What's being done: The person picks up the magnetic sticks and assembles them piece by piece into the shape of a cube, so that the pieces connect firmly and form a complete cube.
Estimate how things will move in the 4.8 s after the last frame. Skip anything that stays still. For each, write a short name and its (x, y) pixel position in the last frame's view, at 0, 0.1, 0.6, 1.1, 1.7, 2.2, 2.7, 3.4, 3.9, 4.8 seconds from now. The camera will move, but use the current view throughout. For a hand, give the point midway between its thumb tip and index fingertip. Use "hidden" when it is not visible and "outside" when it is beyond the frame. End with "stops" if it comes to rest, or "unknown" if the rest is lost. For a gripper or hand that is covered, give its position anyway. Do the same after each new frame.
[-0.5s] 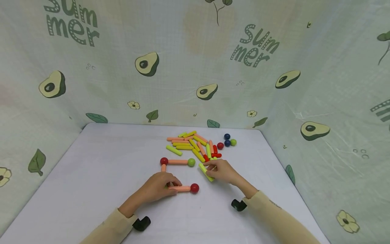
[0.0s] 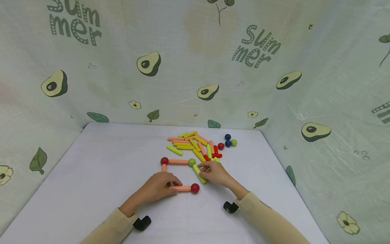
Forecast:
lime green magnetic stick: hidden hidden (221, 166) (221, 166) (221, 166) (221, 166) (221, 166) (221, 166) (221, 164) (182, 151)
left hand: (180, 193) (180, 192) (180, 192) (180, 192) (177, 187) (166, 160) (164, 162) stops
right hand: (198, 173) (198, 173) (194, 173) (193, 173) (193, 173) (193, 174) (199, 171) (220, 164) (220, 163) (182, 153)

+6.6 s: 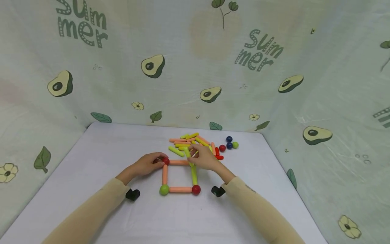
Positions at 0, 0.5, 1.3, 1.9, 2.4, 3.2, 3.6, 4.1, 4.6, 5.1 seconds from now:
lime green magnetic stick: (189, 156) (208, 173) (209, 175) (209, 175) (209, 175) (209, 175) (209, 175) (209, 175) (209, 175) (206, 172)
short red magnetic stick: (218, 151) (218, 151) (218, 151) (218, 151) (194, 156) (172, 166) (172, 167) (173, 167) (173, 170) (173, 170)
left hand: (166, 163) (166, 163) (166, 163) (166, 163) (166, 163) (166, 164) (170, 167) (173, 169) stops
right hand: (188, 157) (207, 175) (218, 152) (220, 153) (195, 159) (171, 170) (173, 171) (174, 171) (202, 171) (205, 175)

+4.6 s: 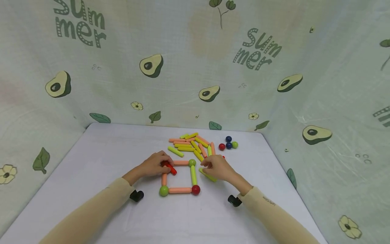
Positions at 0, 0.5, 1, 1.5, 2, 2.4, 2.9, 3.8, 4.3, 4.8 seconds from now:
lime green magnetic stick: (208, 175) (206, 172) (183, 177) (181, 177) (182, 178) (181, 177) (178, 176) (174, 178) stops
yellow magnetic stick: (199, 157) (199, 157) (199, 157) (199, 157) (199, 157) (199, 157) (199, 157) (199, 156) (198, 155) (183, 169)
left hand: (171, 171) (171, 171) (171, 170) (171, 170) (171, 169) (169, 168) (165, 187) (157, 182) stops
right hand: (202, 170) (205, 174) (184, 180) (182, 181) (182, 181) (181, 180) (178, 180) (199, 158) (199, 159) (183, 175)

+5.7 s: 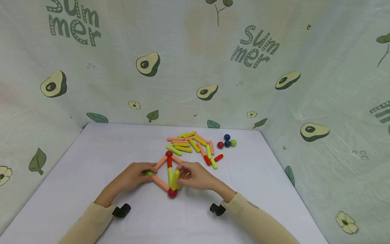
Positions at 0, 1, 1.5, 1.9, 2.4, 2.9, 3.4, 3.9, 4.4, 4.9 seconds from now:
yellow magnetic stick: (175, 180) (174, 177) (174, 177) (173, 177) (172, 176) (171, 176) (171, 176) (171, 175) (170, 176) (166, 177)
red magnetic ball: (220, 145) (220, 145) (220, 145) (220, 145) (221, 145) (220, 145) (220, 147) (190, 153) (175, 163) (171, 163)
left hand: (155, 178) (173, 180) (173, 180) (172, 179) (171, 178) (170, 178) (170, 178) (171, 178) (169, 178) (168, 170)
right hand: (176, 181) (175, 177) (191, 165) (213, 156) (222, 148) (221, 148) (218, 148) (191, 155) (175, 164) (172, 165)

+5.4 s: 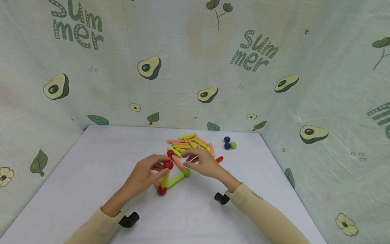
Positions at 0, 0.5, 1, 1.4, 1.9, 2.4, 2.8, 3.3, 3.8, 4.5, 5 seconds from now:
yellow magnetic stick: (165, 179) (164, 179) (164, 179) (164, 178) (164, 178) (164, 178) (163, 181) (162, 182) (162, 181) (154, 180) (154, 180)
red magnetic ball: (168, 165) (166, 166) (165, 165) (165, 165) (164, 164) (164, 165) (163, 165) (161, 166) (160, 166) (154, 163) (153, 163)
pink magnetic stick: (211, 149) (211, 147) (212, 148) (214, 146) (202, 150) (179, 162) (176, 162) (176, 161) (177, 161) (171, 158) (171, 159)
dark blue magnetic ball: (227, 146) (227, 146) (227, 146) (227, 146) (227, 146) (227, 146) (227, 146) (227, 146) (227, 146) (227, 148) (208, 149)
left hand: (169, 168) (166, 168) (165, 168) (165, 167) (165, 166) (165, 168) (167, 168) (170, 166) (169, 166) (162, 163) (162, 163)
right hand: (183, 161) (212, 149) (214, 151) (216, 147) (204, 152) (183, 165) (180, 164) (181, 163) (219, 147) (228, 150) (208, 151)

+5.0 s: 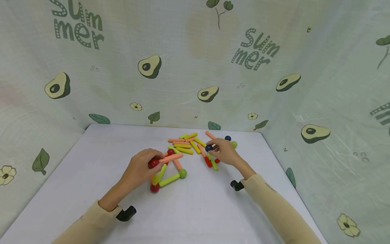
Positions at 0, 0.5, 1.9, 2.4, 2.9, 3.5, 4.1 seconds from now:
dark blue magnetic ball: (208, 148) (186, 154) stops
lime green magnetic stick: hidden hidden hidden (210, 152) (210, 151) (203, 149) (191, 161)
left hand: (163, 163) (163, 163) (179, 159) stops
right hand: (209, 150) (187, 156) (204, 151) (210, 152) (211, 151) (204, 149) (191, 164)

